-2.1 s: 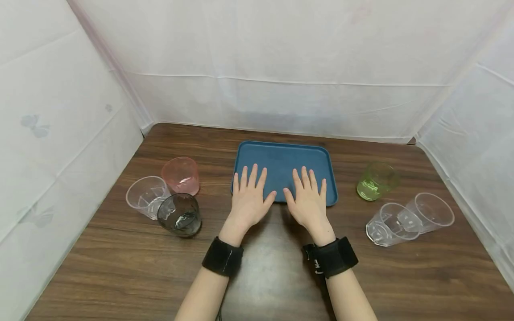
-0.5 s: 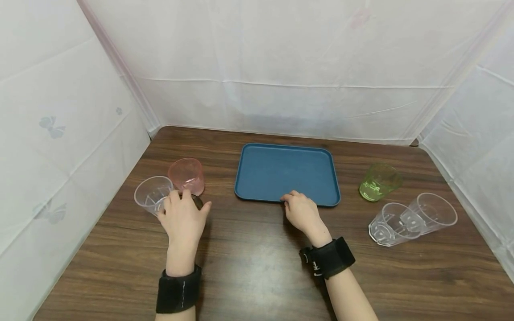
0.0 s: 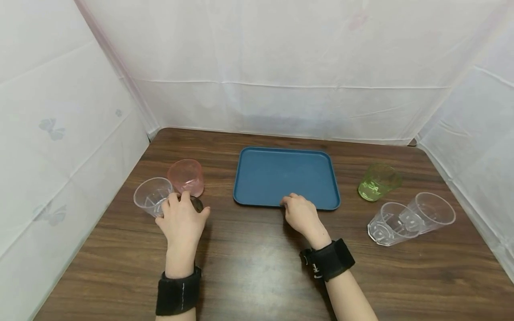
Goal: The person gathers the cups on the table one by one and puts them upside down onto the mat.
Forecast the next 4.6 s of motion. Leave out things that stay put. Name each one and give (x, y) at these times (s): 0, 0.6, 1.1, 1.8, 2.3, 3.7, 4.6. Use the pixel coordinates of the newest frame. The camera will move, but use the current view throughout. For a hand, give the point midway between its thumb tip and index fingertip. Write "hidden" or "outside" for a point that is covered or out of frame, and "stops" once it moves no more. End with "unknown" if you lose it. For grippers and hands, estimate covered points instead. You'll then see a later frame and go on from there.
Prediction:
blue plastic tray: (287, 177) (286, 181) (286, 187) (285, 197) (286, 206) stops
dark smoky gray cup: (188, 211) (188, 212) (189, 210) (192, 206) (200, 203) (235, 196) (272, 182)
left hand: (191, 202) (191, 202) (192, 200) (197, 196) (203, 190) (241, 187) (274, 171)
right hand: (277, 205) (277, 213) (275, 221) (274, 233) (273, 244) (254, 201) (277, 173)

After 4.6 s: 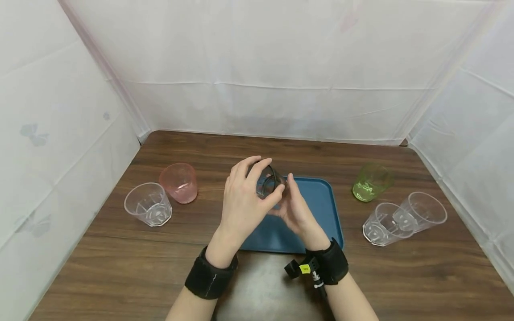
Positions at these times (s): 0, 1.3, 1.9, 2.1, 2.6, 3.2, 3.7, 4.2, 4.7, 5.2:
dark smoky gray cup: (267, 185) (280, 185) (280, 186) (280, 186) (282, 185) (282, 184) (282, 184) (283, 185) stops
left hand: (270, 174) (276, 179) (274, 180) (273, 181) (272, 180) (272, 181) (272, 182) (272, 184) stops
right hand: (272, 176) (280, 177) (282, 174) (283, 173) (285, 170) (288, 168) stops

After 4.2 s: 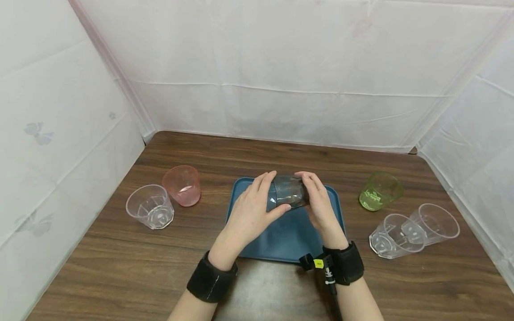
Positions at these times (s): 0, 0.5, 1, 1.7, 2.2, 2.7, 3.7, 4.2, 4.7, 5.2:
dark smoky gray cup: (288, 192) (290, 192) (292, 192) (295, 192) (296, 192) (297, 192) (296, 193) (297, 193) (299, 193) (301, 194)
left hand: (277, 190) (276, 192) (276, 193) (276, 193) (275, 193) (276, 194) (274, 196) (271, 197) (259, 195) (224, 181)

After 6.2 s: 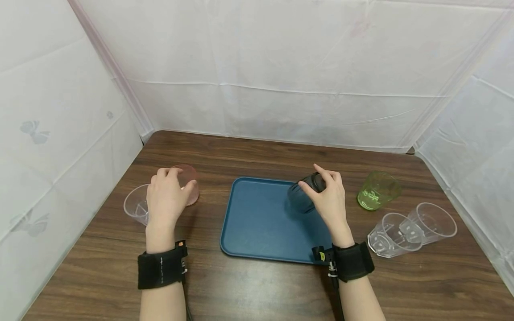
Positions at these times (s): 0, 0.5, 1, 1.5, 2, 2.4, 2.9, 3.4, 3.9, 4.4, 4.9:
dark smoky gray cup: (307, 193) (309, 193) (310, 194) (313, 195) (317, 194) (318, 194) stops
clear plastic cup: (147, 206) (147, 206) (147, 206) (147, 206) (148, 205) (148, 206) (147, 206) (145, 207) (144, 206) (152, 209) (159, 207)
left hand: (180, 177) (165, 183) (155, 185) (152, 187) (158, 197) (164, 202) (157, 207) (151, 208) (144, 207) (144, 205) (146, 202)

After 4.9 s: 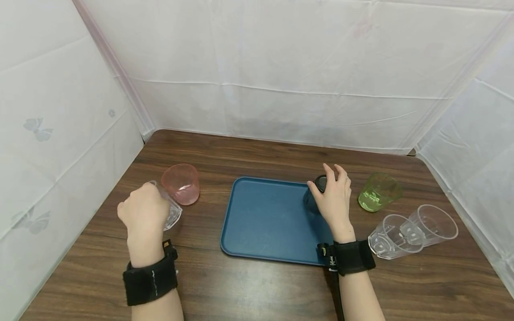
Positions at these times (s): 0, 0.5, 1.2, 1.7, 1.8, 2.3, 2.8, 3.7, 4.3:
clear plastic cup: (159, 206) (172, 205) (200, 191) (208, 184) (211, 183) (225, 180) (235, 179) (257, 185) (261, 188)
left hand: (146, 201) (152, 200) (187, 186) (197, 183) (199, 183) (212, 184) (223, 186) (239, 194) (245, 195)
right hand: (311, 174) (307, 172) (294, 174) (284, 178) (282, 179) (272, 184) (268, 186) (260, 195) (257, 196)

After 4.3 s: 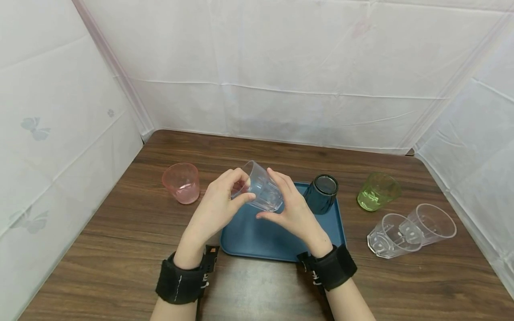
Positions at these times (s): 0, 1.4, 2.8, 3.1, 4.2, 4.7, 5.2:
clear plastic cup: (260, 187) (266, 184) (278, 183) (281, 184) (285, 189) (288, 191) (289, 192)
left hand: (244, 194) (243, 191) (199, 178) (183, 180) (183, 187) (185, 189) (185, 191)
right hand: (257, 195) (265, 190) (273, 185) (276, 185) (281, 189) stops

